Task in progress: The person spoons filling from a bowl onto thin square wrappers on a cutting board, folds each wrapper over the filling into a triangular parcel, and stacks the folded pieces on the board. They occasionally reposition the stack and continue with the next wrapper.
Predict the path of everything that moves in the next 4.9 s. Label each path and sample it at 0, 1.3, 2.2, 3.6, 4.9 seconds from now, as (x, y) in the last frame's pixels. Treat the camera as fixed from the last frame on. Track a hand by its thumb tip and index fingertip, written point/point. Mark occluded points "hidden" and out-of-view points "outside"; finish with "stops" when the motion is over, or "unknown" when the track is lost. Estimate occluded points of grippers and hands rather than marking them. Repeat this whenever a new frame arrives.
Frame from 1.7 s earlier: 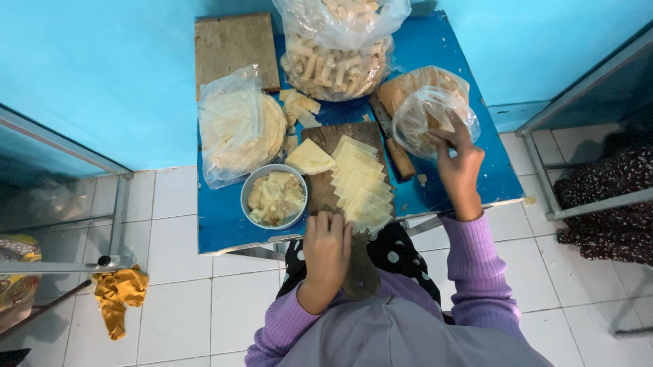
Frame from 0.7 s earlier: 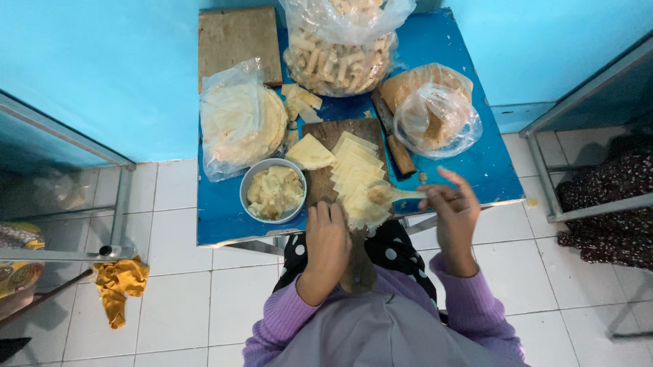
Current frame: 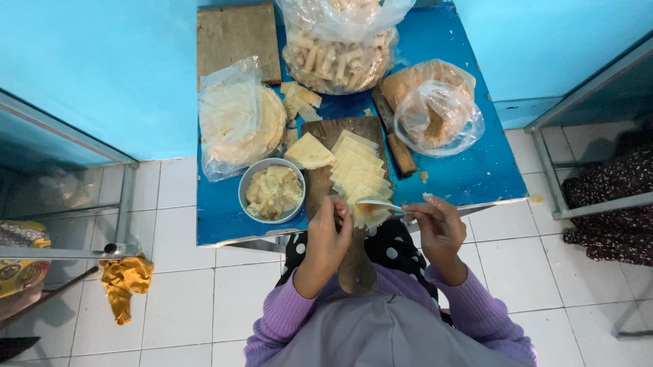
small plastic spoon: (382, 205) (438, 132) stops
left hand: (350, 211)/(342, 206) (359, 219)/(362, 210) (361, 222)/(362, 208) (359, 219)/(361, 211) (357, 206)/(356, 203)
right hand: (418, 211)/(428, 196) (438, 158)/(455, 137) (372, 221)/(380, 198) (375, 214)/(378, 189) (374, 209)/(367, 188)

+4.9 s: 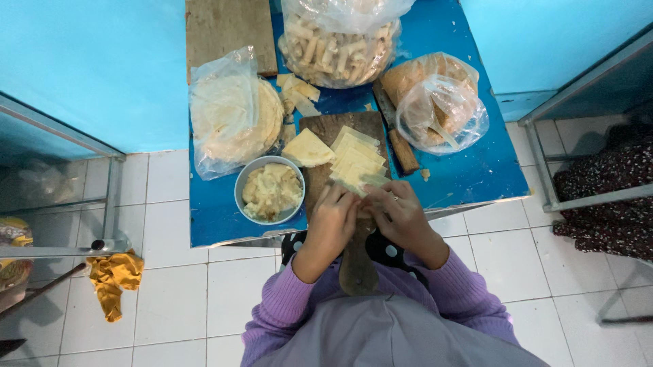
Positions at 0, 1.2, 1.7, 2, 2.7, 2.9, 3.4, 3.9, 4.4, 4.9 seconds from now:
small plastic spoon: (442, 131) (442, 131) (442, 131) (442, 131) (442, 123) (442, 122) (442, 118) (455, 131) (408, 180) (379, 195)
left hand: (356, 203)/(355, 201) (370, 204)/(360, 177) (369, 213)/(366, 196) (369, 213)/(364, 198) (359, 204)/(349, 187) (358, 204)/(342, 191) (352, 205)/(341, 201) (350, 205)/(343, 199) (350, 203)/(344, 193) (350, 201)/(345, 193)
right hand: (373, 206)/(366, 185) (380, 201)/(386, 157) (381, 204)/(382, 160) (376, 213)/(386, 190) (443, 48)/outside (452, 122)/(465, 103) (451, 131)/(460, 113) (481, 134)/(499, 117) (443, 181)/(452, 160) (411, 201)/(420, 184)

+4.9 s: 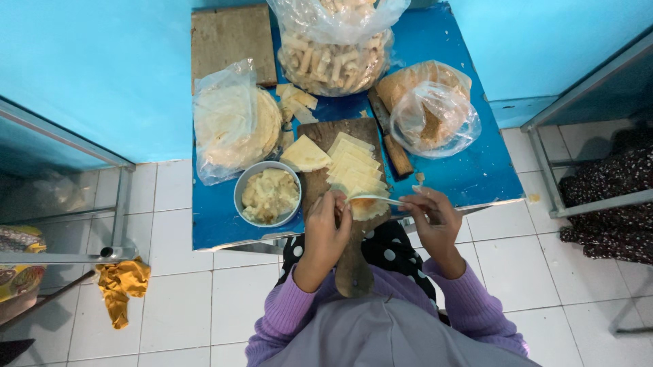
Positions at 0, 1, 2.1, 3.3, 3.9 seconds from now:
small plastic spoon: (377, 200) (379, 201) (425, 166) (435, 136) (435, 136)
left hand: (348, 206)/(343, 198) (358, 207)/(345, 192) (350, 211)/(344, 197) (360, 217)/(361, 207) (359, 219)/(361, 208)
right hand: (410, 205)/(417, 188) (412, 204)/(422, 191) (467, 177)/(488, 160) (383, 208)/(392, 184) (375, 222)/(376, 202)

